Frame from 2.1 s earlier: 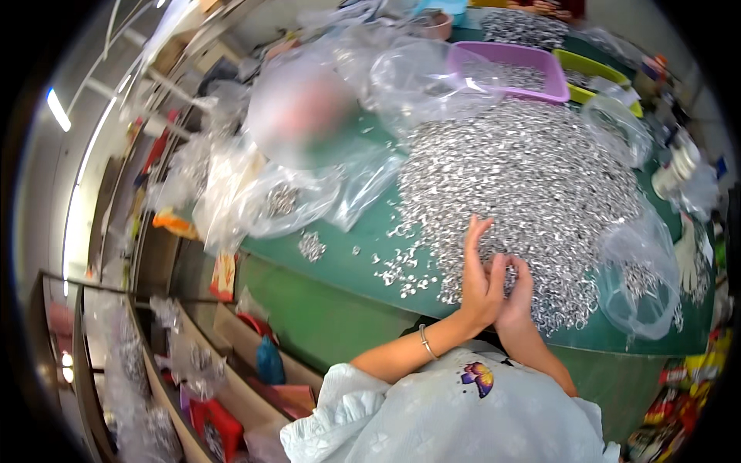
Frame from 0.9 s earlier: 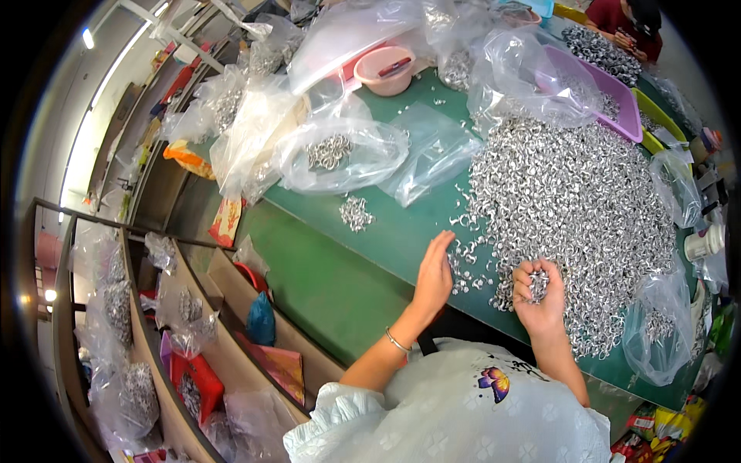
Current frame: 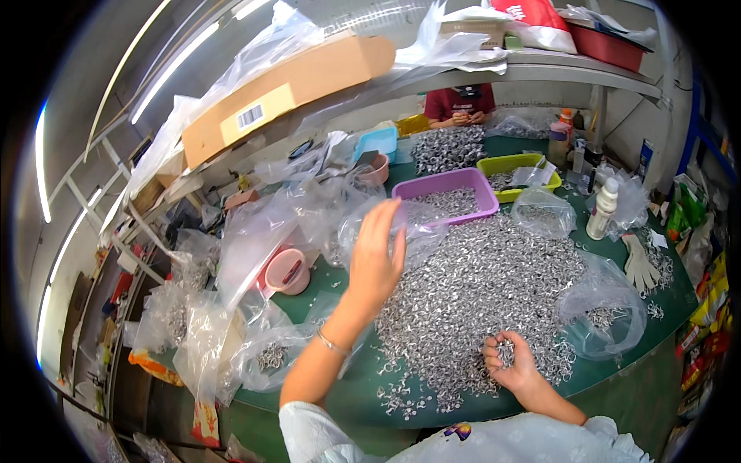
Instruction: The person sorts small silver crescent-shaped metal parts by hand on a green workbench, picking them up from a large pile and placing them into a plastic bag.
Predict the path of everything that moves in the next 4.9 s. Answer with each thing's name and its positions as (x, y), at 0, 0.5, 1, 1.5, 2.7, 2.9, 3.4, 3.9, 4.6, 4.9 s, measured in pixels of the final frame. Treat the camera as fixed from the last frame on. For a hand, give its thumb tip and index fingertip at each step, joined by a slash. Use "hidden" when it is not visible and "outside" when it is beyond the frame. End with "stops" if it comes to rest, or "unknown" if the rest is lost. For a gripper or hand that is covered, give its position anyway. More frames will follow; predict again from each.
clear plastic bag: hidden hidden hidden hidden (425, 43) (441, 39) (437, 38) (401, 21) (496, 301) (451, 328)
handful of silver metal parts: (505, 352) (523, 349) (526, 347) (528, 344) (529, 346) (526, 348) (528, 347) (526, 349) (523, 364) (531, 363)
left hand: (399, 232)/(396, 205) (411, 103)/(416, 81) (407, 75)/(408, 66) (418, 43)/(409, 39) (404, 27)/(399, 31) (421, 26)/(420, 29) (425, 40)/(427, 42) outside (446, 367)/(457, 359) (391, 365)/(408, 342)
right hand: (502, 332)/(500, 340) (522, 329)/(520, 337) (525, 326)/(522, 333) (527, 324)/(524, 331) (529, 326)/(526, 332) (526, 328)/(522, 335) (527, 327)/(524, 334) (527, 327)/(524, 335) (521, 344)/(517, 350) (530, 343)/(526, 350)

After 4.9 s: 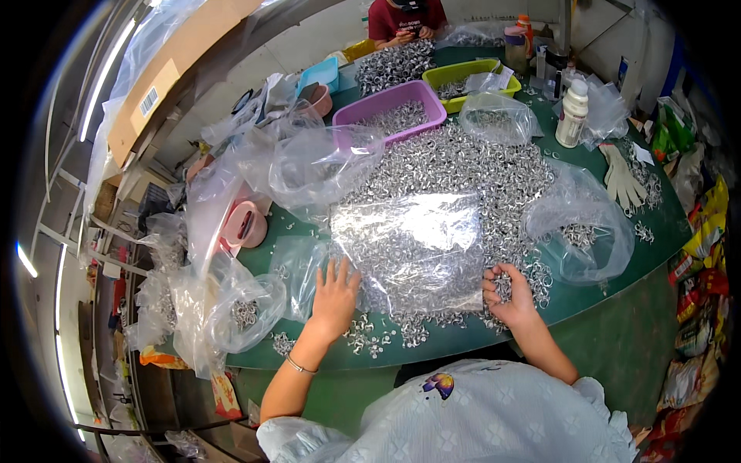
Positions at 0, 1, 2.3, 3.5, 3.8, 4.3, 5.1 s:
clear plastic bag: (408, 252) (385, 263) (400, 280) (382, 290) (372, 296) (381, 224) (407, 213)
handful of silver metal parts: (502, 286) (495, 284) (474, 318) (473, 324) (467, 305) (512, 251) (464, 226)
left hand: (351, 300)/(364, 273) (434, 293)/(434, 291) (431, 312)/(428, 313) (407, 290)/(404, 289) (409, 275)/(409, 274) (470, 287)/(465, 277) (487, 306)/(497, 293)
right hand: (499, 263)/(496, 271) (492, 261)/(486, 269) (456, 299)/(435, 311) (452, 307)/(439, 319) (448, 289)/(434, 303) (501, 229)/(481, 223) (468, 204)/(447, 198)

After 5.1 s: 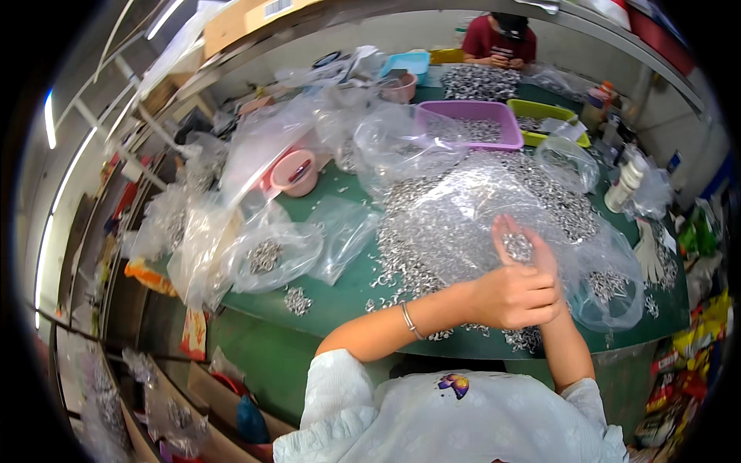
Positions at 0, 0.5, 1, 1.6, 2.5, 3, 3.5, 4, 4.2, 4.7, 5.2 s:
clear plastic bag: (484, 214) (517, 172) (513, 165) (518, 187) (511, 139) (496, 184) (545, 194) stops
left hand: (533, 317)/(547, 306) (558, 192)/(571, 187) (518, 146)/(496, 119) (471, 185)/(476, 174) (466, 89)/(477, 91) (467, 176)/(459, 158) (447, 284)/(449, 260) (409, 344)/(407, 327) (427, 350)/(425, 333) (424, 346)/(426, 331) (415, 344)/(417, 330)
right hand: (527, 229)/(512, 217) (529, 145)/(513, 137) (510, 188)/(515, 164) (551, 176)/(559, 169) (556, 127)/(558, 133) (530, 186)/(529, 186) (492, 287)/(493, 271) (460, 338)/(458, 330) (468, 336)/(465, 328) (457, 341)/(458, 331) (459, 342)/(459, 333)

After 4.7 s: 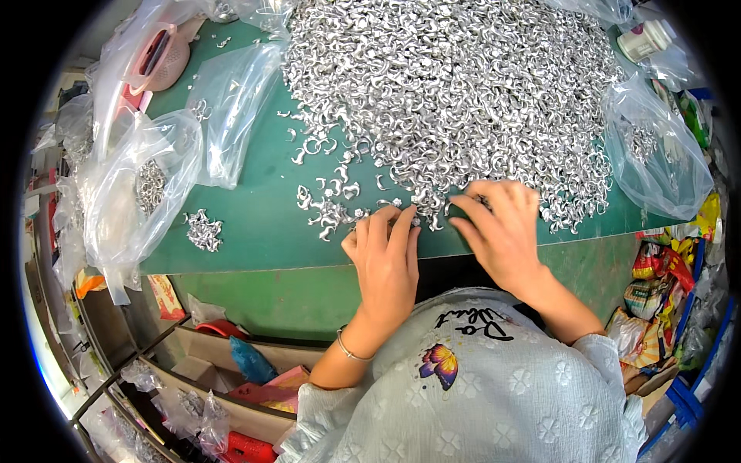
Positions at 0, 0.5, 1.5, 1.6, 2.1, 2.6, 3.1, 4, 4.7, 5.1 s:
left hand: (412, 235)/(411, 212) (397, 236)/(395, 215) (419, 223)/(416, 207) (418, 223)/(416, 206) (389, 224)/(387, 221) (408, 242)/(415, 232) (343, 233)/(349, 230) (321, 210)/(315, 201) (277, 191)/(288, 187) (301, 183)/(296, 173)
right hand: (464, 220)/(465, 206) (465, 219)/(466, 207) (470, 208)/(472, 198) (477, 207)/(478, 199) (496, 216)/(500, 203) (547, 199)/(541, 210) (496, 215)/(499, 207) (383, 192)/(381, 180) (386, 188)/(376, 177) (358, 163)/(361, 156)

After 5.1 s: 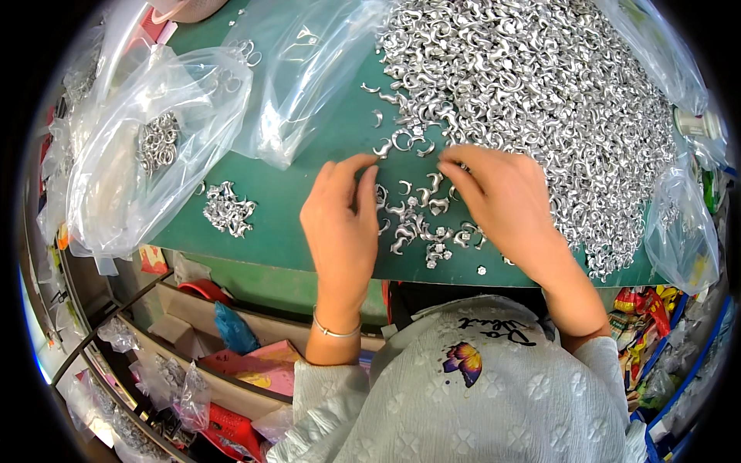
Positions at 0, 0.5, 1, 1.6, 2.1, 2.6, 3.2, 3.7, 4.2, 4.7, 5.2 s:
small bunch of silver crescent parts: hidden hidden hidden (475, 222) (515, 217) hidden hidden hidden hidden hidden hidden
left hand: (372, 177)/(369, 164) (396, 250)/(389, 236) (389, 238)/(387, 222) (410, 239)/(403, 220) (406, 240)/(398, 224) (430, 262)/(421, 249) (408, 260)/(402, 246) (422, 251)/(420, 235) (462, 236)/(469, 218) (472, 239)/(481, 219) (455, 207)/(461, 195)
right hand: (450, 175)/(453, 167) (471, 248)/(472, 234) (445, 227)/(451, 204) (490, 205)/(456, 227) (494, 218)/(484, 216) (465, 248)/(467, 231) (489, 249)/(496, 235) (506, 249)/(515, 229) (519, 240)/(523, 225) (517, 232)/(521, 209) (505, 230)/(506, 215)

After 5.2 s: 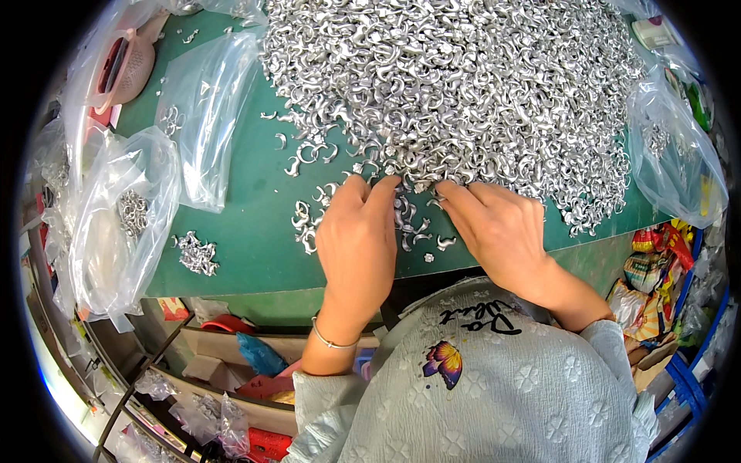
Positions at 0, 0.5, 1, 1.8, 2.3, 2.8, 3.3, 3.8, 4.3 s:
small bunch of silver crescent parts: hidden hidden hidden hidden (492, 205) (487, 203) (480, 202) (485, 219) (491, 240)
few silver crescent parts: hidden hidden (379, 225) (381, 206) (397, 190) (392, 205) (385, 223) (378, 247) (423, 234)
left hand: (387, 199)/(389, 186) (428, 215)/(425, 201) (360, 227)/(386, 216) (387, 191)/(385, 182) (396, 192)/(392, 182) (341, 220)/(356, 197) (337, 219)/(335, 204) (367, 234)/(341, 176) (395, 193)/(436, 167)
right hand: (452, 207)/(446, 191) (467, 219)/(452, 198) (504, 194)/(492, 193) (437, 218)/(435, 205) (466, 219)/(472, 209) (424, 213)/(420, 199) (467, 160)/(441, 185) (399, 238)/(405, 236) (495, 203)/(455, 221)

